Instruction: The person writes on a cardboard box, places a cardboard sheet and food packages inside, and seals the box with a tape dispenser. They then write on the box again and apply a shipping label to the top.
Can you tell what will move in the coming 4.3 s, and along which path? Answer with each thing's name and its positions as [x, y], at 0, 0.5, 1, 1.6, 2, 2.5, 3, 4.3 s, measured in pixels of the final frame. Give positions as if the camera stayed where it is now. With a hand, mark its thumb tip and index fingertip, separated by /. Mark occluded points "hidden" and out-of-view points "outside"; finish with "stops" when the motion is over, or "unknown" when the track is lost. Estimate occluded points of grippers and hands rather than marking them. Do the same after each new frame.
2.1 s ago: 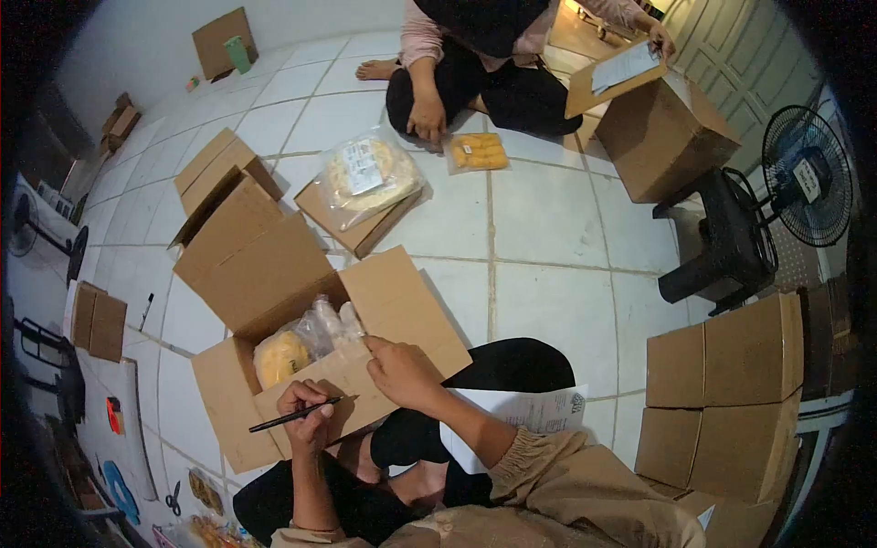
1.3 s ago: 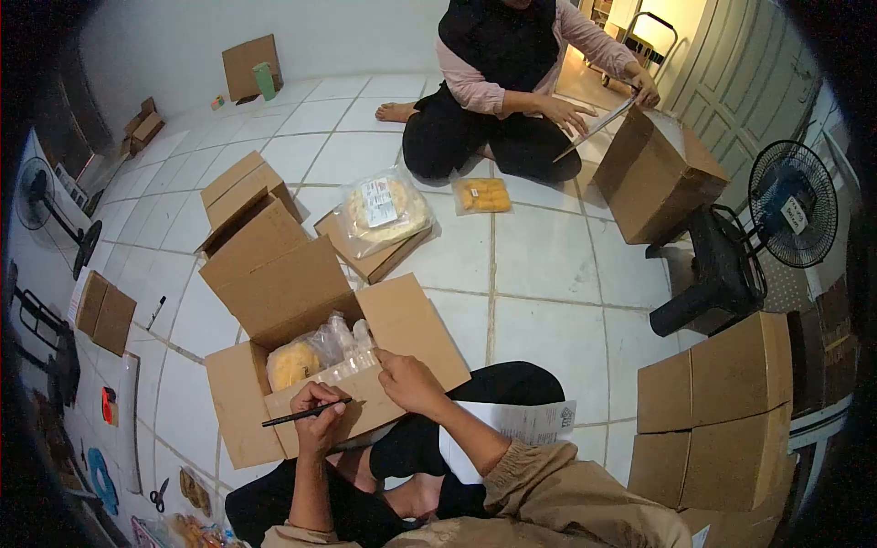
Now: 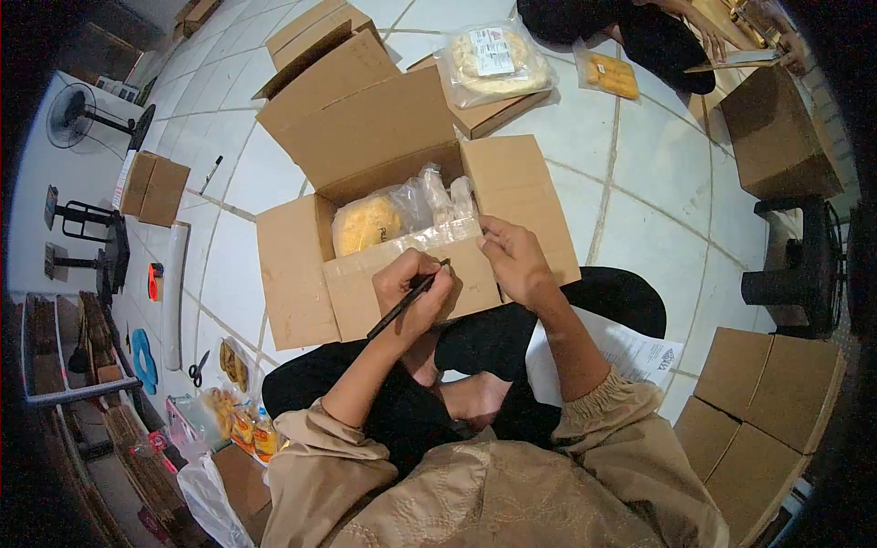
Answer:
black pen: [408, 299] [373, 282] [415, 344] [415, 343] [415, 343] [419, 344] [421, 347] [398, 305]
left hand: [444, 266]/[435, 270] [421, 264]/[408, 266] [450, 308]/[438, 310] [452, 310]/[438, 314] [450, 310]/[437, 316] [455, 310]/[442, 315] [452, 312]/[439, 316] [431, 265]/[420, 272]

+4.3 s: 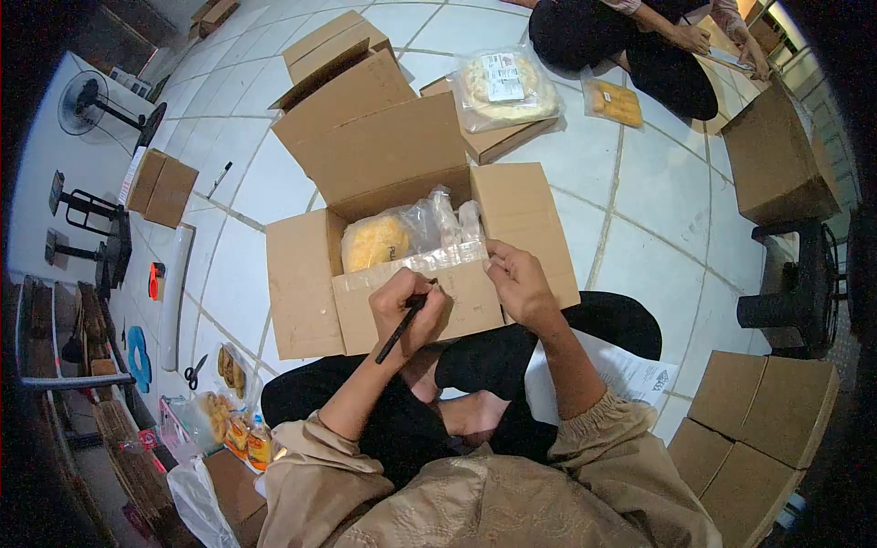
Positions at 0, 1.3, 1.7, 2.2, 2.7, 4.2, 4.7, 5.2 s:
black pen: [406, 322] [405, 322] [404, 324] [402, 323] [407, 336] [409, 342] stops
left hand: [438, 285]/[428, 291] [437, 291]/[428, 296] [434, 293]/[425, 299] [435, 292]/[423, 300] [434, 302]/[423, 311] [440, 311]/[426, 318] stops

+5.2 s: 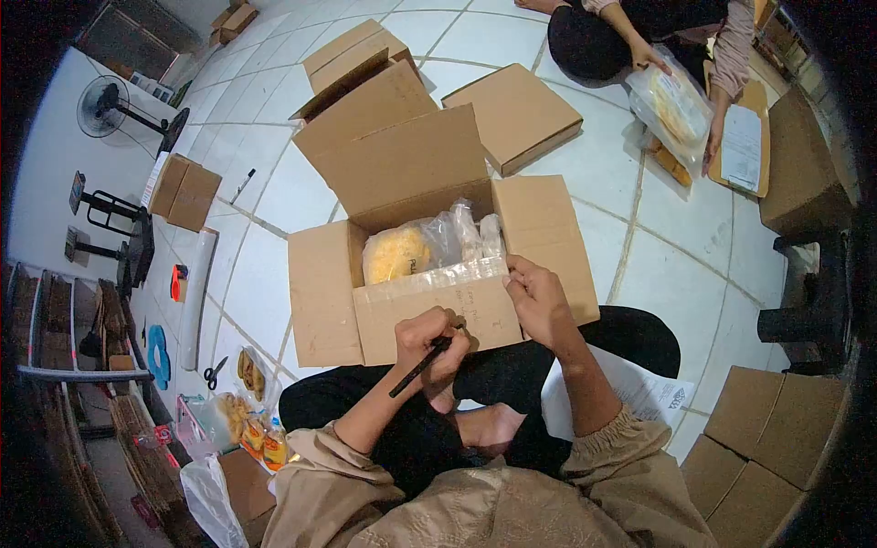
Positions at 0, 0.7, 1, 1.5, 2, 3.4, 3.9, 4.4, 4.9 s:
black pen: [426, 360] [427, 361] [400, 330] [415, 331] [418, 349] [415, 335] [402, 331] [398, 319] [402, 323]
open cardboard box with food packages: [432, 251] [431, 251] [432, 251] [431, 250] [430, 251] [431, 250] [429, 251] [420, 267] [416, 267]
left hand: [459, 331]/[444, 337] [461, 330]/[447, 335] [445, 312]/[436, 318] [452, 301]/[444, 306] [458, 325]/[445, 328] [452, 308]/[441, 317] [449, 319]/[437, 325] [441, 310]/[429, 308] [443, 313]/[433, 309]

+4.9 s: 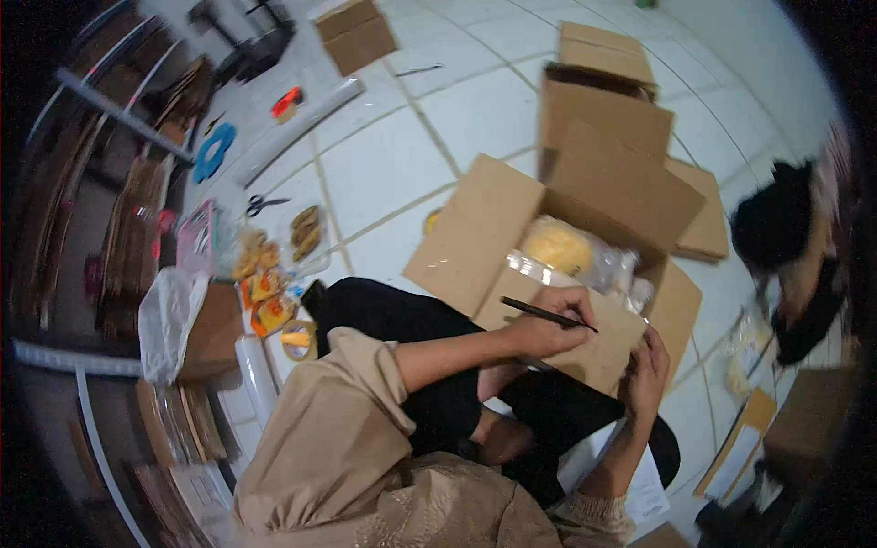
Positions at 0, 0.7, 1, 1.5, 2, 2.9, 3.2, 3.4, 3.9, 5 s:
black pen: [548, 315] [551, 311] [551, 311] [563, 313] [577, 347] stops
open cardboard box with food packages: [575, 274] [604, 277] [601, 276] [602, 275] [611, 281] [611, 282] [615, 282] stops
left hand: [589, 334]/[584, 324] [591, 323]/[588, 312] [591, 324]/[587, 313] [601, 326]/[597, 318] [616, 339]/[607, 337] [618, 339]/[609, 338] [614, 341]/[608, 340] [615, 344]/[608, 343] stops
right hand: [638, 342]/[633, 322] [617, 349]/[637, 323] [616, 356]/[635, 322] [633, 340]/[639, 328] [639, 337]/[639, 328] stops

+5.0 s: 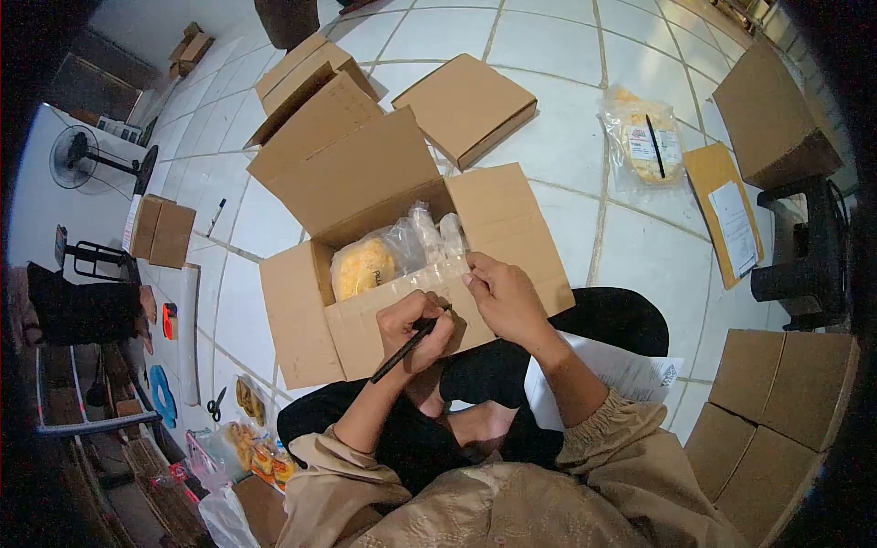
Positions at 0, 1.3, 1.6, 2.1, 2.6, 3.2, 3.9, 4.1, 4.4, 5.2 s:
black pen: [411, 344] [411, 356] [410, 356] [414, 358] [416, 359] [413, 374] stops
left hand: [443, 312]/[434, 316] [446, 325]/[434, 329] [449, 326]/[436, 332] [451, 330]/[437, 335] [455, 331]/[441, 334] [453, 344]/[436, 346] stops

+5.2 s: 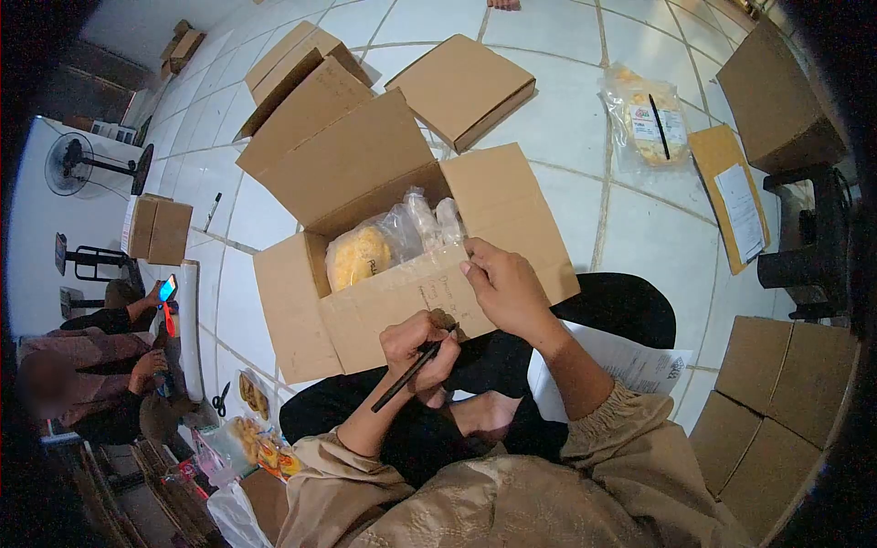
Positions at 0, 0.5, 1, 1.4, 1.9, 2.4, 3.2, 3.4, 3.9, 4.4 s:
black pen: [414, 369] [416, 368] [418, 372] [415, 372] [310, 363] [305, 402] [372, 348] [374, 347] [370, 340] [378, 324]
open cardboard box with food packages: [395, 244] [394, 243] [394, 243] [394, 245] [371, 265] [354, 314] [369, 294] [369, 297] [374, 295] [377, 298]
left hand: [455, 336]/[439, 338] [456, 336]/[441, 337] [456, 335]/[443, 338] [449, 336]/[439, 340] [333, 354]/[343, 355] [313, 405]/[315, 395] [359, 362]/[358, 356] [360, 361]/[361, 355] [371, 362]/[361, 354] [373, 354]/[370, 346]
right hand: [466, 263]/[466, 250] [466, 263]/[466, 250] [466, 263]/[464, 249] [466, 264]/[465, 249] [466, 264]/[461, 274] [464, 417]/[458, 403] [475, 320]/[472, 309] [471, 322]/[467, 313] [467, 318]/[470, 305] [467, 325]/[469, 317]

